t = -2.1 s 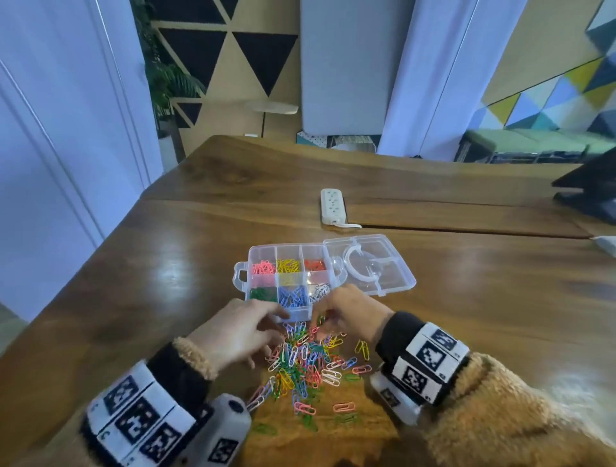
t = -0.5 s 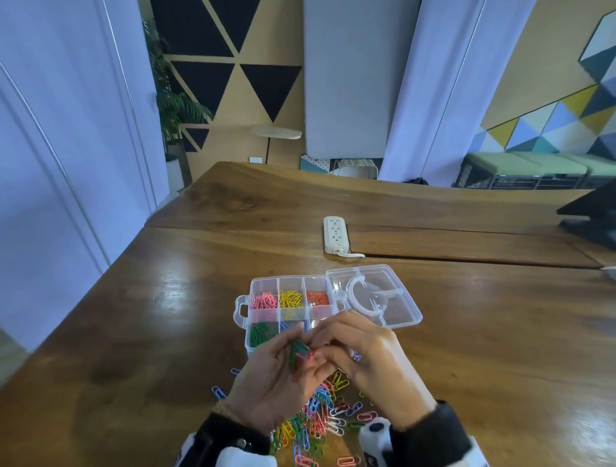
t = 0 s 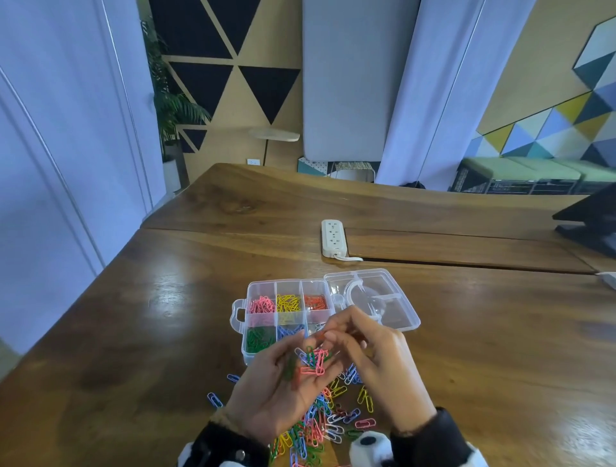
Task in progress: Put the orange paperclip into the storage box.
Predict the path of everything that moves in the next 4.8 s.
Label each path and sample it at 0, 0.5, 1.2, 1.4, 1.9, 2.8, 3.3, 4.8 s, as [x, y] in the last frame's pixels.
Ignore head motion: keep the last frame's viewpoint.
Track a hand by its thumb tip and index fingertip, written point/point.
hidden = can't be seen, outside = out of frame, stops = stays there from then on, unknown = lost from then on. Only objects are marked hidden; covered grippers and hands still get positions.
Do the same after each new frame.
small bunch of mixed-color paperclips: [310, 362] [310, 357] [310, 358] [313, 365] [310, 386] [313, 396] [312, 388] [248, 334]
pink paperclips: [319, 362] [320, 353] [324, 344] [331, 348] [327, 365] [336, 368] [324, 368] [269, 281]
left hand: [314, 330]/[332, 332] [328, 332]/[334, 332] [324, 334]/[345, 337] [335, 364]/[352, 334] [331, 387]/[355, 363] [325, 393]/[352, 373] [324, 393]/[349, 373] [255, 337]/[275, 317]
right hand: [326, 337]/[324, 339] [312, 371]/[315, 348] [330, 353]/[315, 336] [336, 348]/[327, 344] [330, 366]/[321, 354] [338, 372]/[346, 369] [325, 378]/[332, 371] [273, 296]/[273, 288]

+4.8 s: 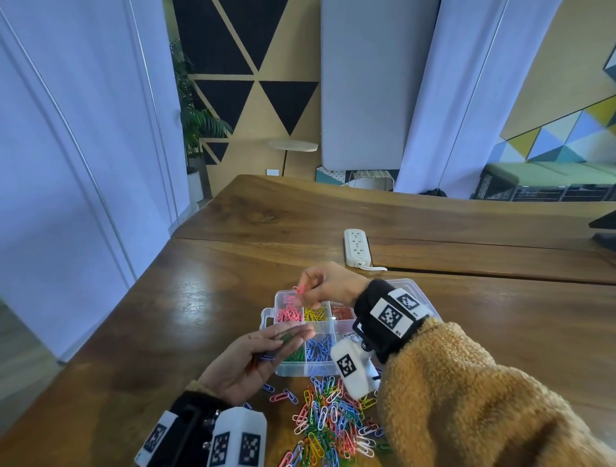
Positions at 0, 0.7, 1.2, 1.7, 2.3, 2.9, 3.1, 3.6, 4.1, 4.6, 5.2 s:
small bunch of mixed-color paperclips: [279, 343] [265, 356] [280, 359] [291, 364] [299, 363] [278, 372] [227, 376] [238, 351] [279, 340] [287, 346] [289, 347]
green paperclips: hidden [269, 352] [274, 357] [280, 362] [282, 343] [295, 318] [294, 314] hidden hidden hidden hidden
left hand: [287, 346]/[304, 326] [244, 317]/[300, 332] [260, 311]/[318, 331] [277, 308]/[328, 330] [291, 313]/[312, 331] [280, 324]/[315, 345] [233, 356]/[265, 343] [213, 316]/[268, 325] [251, 295]/[302, 314] [297, 303]/[328, 318] [267, 295]/[337, 318]
right hand: [302, 305]/[302, 297] [285, 302]/[281, 310] [306, 329]/[298, 328] [304, 339]/[298, 336] [297, 350]/[297, 351] [300, 321]/[306, 315] [299, 318]/[302, 309] [305, 315]/[296, 319] [286, 343]/[281, 328] [310, 326]/[299, 326] [308, 340]/[310, 336]

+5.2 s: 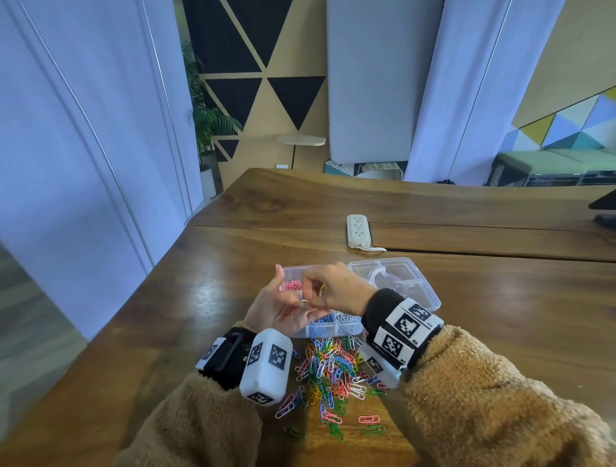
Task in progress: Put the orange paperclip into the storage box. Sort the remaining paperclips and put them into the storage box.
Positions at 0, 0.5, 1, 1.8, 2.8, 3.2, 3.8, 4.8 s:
left hand: [272, 265]/[334, 285] [295, 260]/[330, 301] [267, 281]/[272, 286] [269, 294]/[284, 275] [305, 248]/[303, 261] [353, 255]/[345, 274] [339, 237]/[343, 256] [321, 278]/[345, 275]
right hand: [308, 302]/[309, 298] [315, 302]/[317, 298] [331, 288]/[332, 285] [346, 282]/[346, 281] [336, 359]/[327, 338] [315, 385]/[332, 375] [324, 357]/[314, 353] [334, 292]/[314, 284]

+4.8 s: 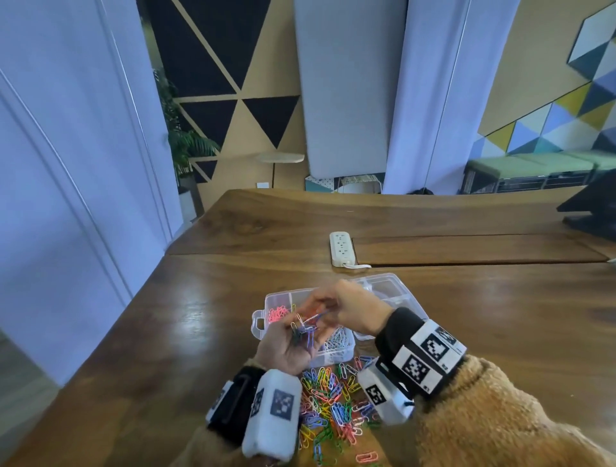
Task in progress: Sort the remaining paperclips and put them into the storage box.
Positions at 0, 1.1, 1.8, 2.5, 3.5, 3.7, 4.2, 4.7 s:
orange paperclips: hidden hidden hidden hidden [311, 304] [309, 307] [293, 310] [300, 305]
left hand: [307, 306]/[331, 302] [304, 307]/[326, 306] [293, 290]/[335, 301] [289, 288]/[332, 306] [309, 303]/[334, 299] [308, 305]/[332, 302] [295, 304]/[319, 300] [301, 302]/[327, 303]
right hand: [321, 320]/[300, 313] [315, 310]/[309, 312] [315, 295]/[306, 289] [307, 318]/[306, 317] [312, 305]/[307, 302] [313, 308]/[306, 305] [294, 313]/[295, 308] [302, 307]/[307, 299]

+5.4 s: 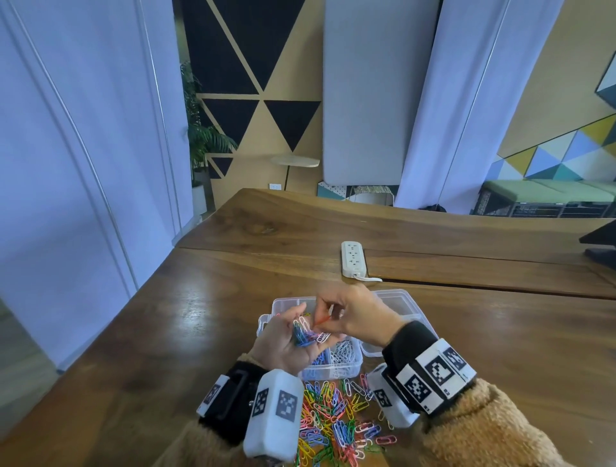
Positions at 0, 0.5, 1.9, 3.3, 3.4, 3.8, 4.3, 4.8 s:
larger bunch of mixed-color paperclips: [307, 333] [302, 330] [276, 337] [293, 322] [294, 323] [298, 325] [291, 322] [301, 329]
orange paperclips: [320, 323] [317, 328] [338, 301] hidden hidden hidden hidden hidden
left hand: [312, 305]/[338, 311] [312, 305]/[342, 320] [286, 314]/[303, 311] [280, 285]/[323, 306] [283, 287]/[326, 308] [287, 290]/[321, 303] [277, 291]/[317, 310] [299, 298]/[325, 300]
right hand: [314, 326]/[321, 323] [315, 326]/[321, 325] [344, 300]/[346, 293] [311, 307]/[311, 303] [313, 310]/[313, 305] [318, 308]/[326, 303] [299, 326]/[289, 323] [303, 299]/[306, 307]

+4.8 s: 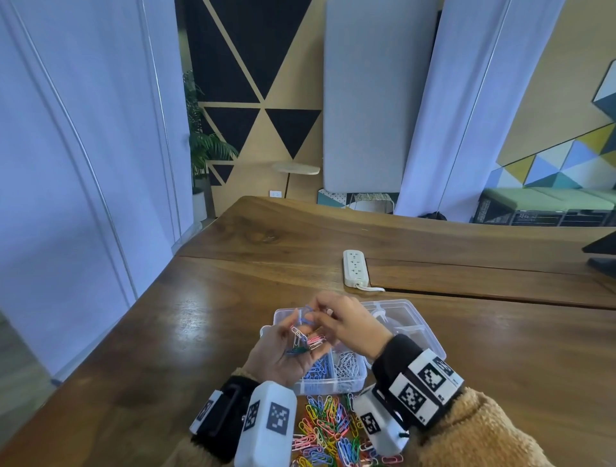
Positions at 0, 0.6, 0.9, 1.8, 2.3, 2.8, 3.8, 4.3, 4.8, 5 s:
larger bunch of mixed-color paperclips: [304, 342] [268, 334] [283, 333] [303, 338] [293, 339] [287, 339] [276, 338] [291, 337] [305, 345] [301, 347]
blue paperclip: [305, 313] [315, 337] hidden hidden hidden hidden hidden hidden hidden hidden
left hand: [303, 310]/[328, 313] [251, 305]/[289, 307] [259, 300]/[307, 318] [295, 307]/[322, 311] [285, 308]/[309, 313] [276, 305]/[320, 318] [258, 311]/[301, 318] [274, 305]/[318, 318] [286, 311]/[329, 326] [286, 308]/[325, 327]
right hand: [307, 311]/[310, 319] [315, 331]/[315, 336] [322, 311]/[314, 321] [310, 311]/[303, 309] [302, 327]/[282, 310] [291, 340]/[283, 343] [316, 332]/[311, 339] [295, 338]/[280, 327] [305, 323]/[301, 323] [301, 344]/[295, 339]

